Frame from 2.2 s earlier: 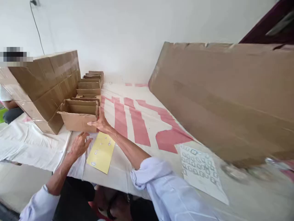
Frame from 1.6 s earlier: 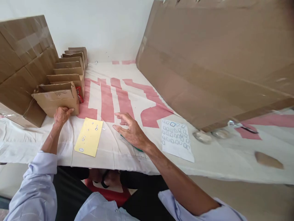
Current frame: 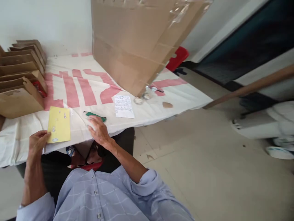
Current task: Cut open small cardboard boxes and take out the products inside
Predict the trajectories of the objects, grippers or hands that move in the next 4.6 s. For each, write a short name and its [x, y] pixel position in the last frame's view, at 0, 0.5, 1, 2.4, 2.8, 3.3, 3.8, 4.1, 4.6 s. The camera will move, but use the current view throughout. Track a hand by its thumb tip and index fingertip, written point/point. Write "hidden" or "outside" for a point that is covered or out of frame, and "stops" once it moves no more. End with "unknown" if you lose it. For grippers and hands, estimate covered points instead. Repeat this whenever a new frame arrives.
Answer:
yellow backing sheet: [59, 125] [86, 128] [95, 139] [77, 140] [78, 141] [80, 140] [88, 147] [85, 143] [90, 142]
small white sticker: [55, 140] [75, 150] [82, 169] [97, 163] [97, 163] [97, 164] [96, 163] [96, 164] [98, 165]
left hand: [52, 133]/[50, 133] [72, 139]/[68, 139] [82, 151]/[82, 154] [90, 155]/[88, 144] [91, 156]/[89, 144] [92, 155]/[91, 147] [92, 152]/[90, 147] [92, 152]/[90, 146] [94, 153]/[91, 147]
right hand: [89, 126]/[86, 121] [103, 136]/[97, 129] [104, 145]/[100, 143] [101, 160]/[95, 158] [101, 158]/[96, 158] [102, 160]/[99, 164] [102, 163]/[97, 167] [100, 166]/[96, 170] [100, 165]/[97, 165]

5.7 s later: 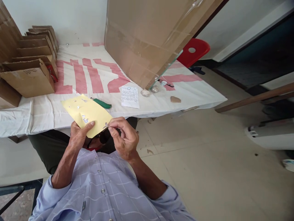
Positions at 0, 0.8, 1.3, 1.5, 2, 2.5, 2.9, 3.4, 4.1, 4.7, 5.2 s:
yellow backing sheet: [87, 114] [93, 109] [102, 110] [103, 110] [104, 110] [101, 99] [102, 95] [101, 99] [101, 101] [100, 102] [99, 103]
small white sticker: [106, 125] [98, 115] [97, 108] [98, 108] [99, 109] [100, 106] [100, 106] [100, 108] [99, 109] [98, 107] [98, 106]
left hand: [95, 121]/[93, 119] [88, 114]/[85, 103] [99, 109]/[97, 113] [101, 109]/[97, 112] [101, 108]/[97, 112] [100, 103]/[98, 108] [100, 103]/[98, 109] [101, 106]/[98, 110] [100, 107]/[97, 112] [98, 104]/[96, 110] [98, 103]/[97, 108]
right hand: [110, 127]/[108, 129] [100, 114]/[100, 116] [100, 110]/[98, 113] [100, 110]/[98, 112] [100, 110]/[99, 112] [100, 108]/[102, 112] [100, 104]/[100, 112] [99, 105]/[101, 113] [97, 108]/[99, 111] [97, 105]/[99, 111] [99, 104]/[100, 111]

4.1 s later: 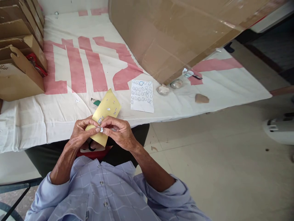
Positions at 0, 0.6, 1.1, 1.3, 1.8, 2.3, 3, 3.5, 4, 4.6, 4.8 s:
yellow backing sheet: [104, 117] [102, 119] [102, 122] [101, 122] [102, 124] [102, 120] [99, 118] [102, 120] [102, 119] [104, 117] [105, 117]
small white sticker: [101, 130] [99, 127] [100, 126] [100, 126] [100, 126] [101, 126] [110, 125] [108, 120] [108, 118] [111, 115] [113, 114]
small white sticker: hidden hidden hidden hidden hidden hidden [93, 118] [102, 124] [101, 124] [105, 121] [105, 120]
left hand: [102, 128]/[98, 130] [101, 125]/[98, 129] [101, 124]/[98, 128] [100, 124]/[99, 128] [99, 123]/[98, 128] [100, 123]/[97, 127] [95, 119]/[91, 123] [106, 126]/[100, 128] [105, 125]/[99, 127] [106, 124]/[104, 125] [106, 124]/[104, 124]
right hand: [99, 129]/[101, 130] [99, 127]/[101, 130] [101, 126]/[102, 131] [101, 126]/[102, 131] [102, 126]/[102, 129] [102, 126]/[102, 130] [109, 123]/[109, 128] [107, 121]/[108, 124] [108, 118]/[109, 122] [105, 123]/[111, 118] [107, 120]/[113, 117]

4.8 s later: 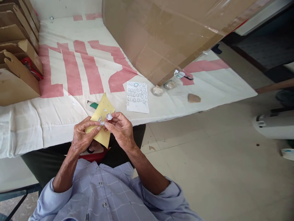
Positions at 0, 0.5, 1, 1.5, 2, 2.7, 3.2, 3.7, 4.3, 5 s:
yellow backing sheet: [102, 120] [105, 120] [99, 117] [98, 116] [99, 116] [101, 116] [99, 119] [100, 120] [95, 112] [96, 109]
small white sticker: [109, 117] [140, 104] [139, 96] [133, 96] [126, 101] [110, 111] [98, 122] stops
small white sticker: [102, 123] [134, 109] [137, 101] [132, 100] stops
left hand: [103, 126]/[101, 127] [102, 126]/[101, 123] [92, 122]/[90, 119] [92, 121]/[90, 118] [92, 120]/[89, 118] [101, 120]/[101, 119] [97, 119]/[95, 125] [97, 119]/[96, 125] [99, 123]/[100, 123] [97, 124]/[101, 124]
right hand: [104, 122]/[110, 119] [133, 108]/[140, 107] [138, 101]/[139, 97] [135, 100]/[134, 97] [134, 99]/[131, 96] [113, 112]/[111, 116] [99, 121]/[99, 125] [99, 122]/[100, 127] [99, 120]/[101, 127] [100, 124]/[100, 128]

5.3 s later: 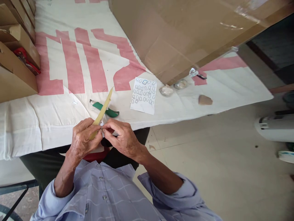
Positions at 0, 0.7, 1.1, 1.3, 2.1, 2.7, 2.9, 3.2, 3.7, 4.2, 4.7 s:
yellow backing sheet: [103, 110] [103, 123] [103, 122] [101, 125] [103, 125] [101, 123] [100, 123] [100, 123] [100, 123] stops
small white sticker: [102, 132] [103, 130] [103, 129] [103, 129] [110, 125] hidden hidden hidden hidden hidden hidden
left hand: [98, 129]/[104, 131] [103, 128]/[101, 133] [102, 129]/[101, 133] [100, 128]/[97, 132] [103, 126]/[101, 131] [93, 122]/[89, 124] [93, 123]/[89, 124] [92, 122]/[87, 122] [93, 122]/[89, 123] stops
right hand: [104, 129]/[103, 134] [103, 131]/[104, 136] [101, 131]/[104, 135] [102, 130]/[107, 134] [111, 124]/[111, 129] [150, 104]/[152, 105] [151, 101]/[152, 101] [146, 102]/[149, 100] [147, 101]/[150, 101] [143, 101]/[146, 99] [147, 100]/[146, 100]

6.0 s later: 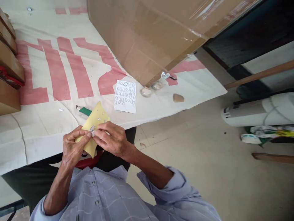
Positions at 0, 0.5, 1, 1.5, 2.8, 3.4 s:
yellow backing sheet: [94, 128] [95, 130] [90, 128] [88, 129] [81, 143] [96, 138]
left hand: [92, 133]/[90, 138] [92, 132]/[89, 135] [85, 132]/[80, 132] [83, 133]/[79, 132] [72, 153]/[68, 152] [83, 157]/[75, 136]
right hand: [94, 133]/[93, 136] [108, 123]/[106, 126] [128, 101]/[128, 104] [127, 102]/[126, 104] [118, 110]/[117, 116] [112, 130]/[111, 134]

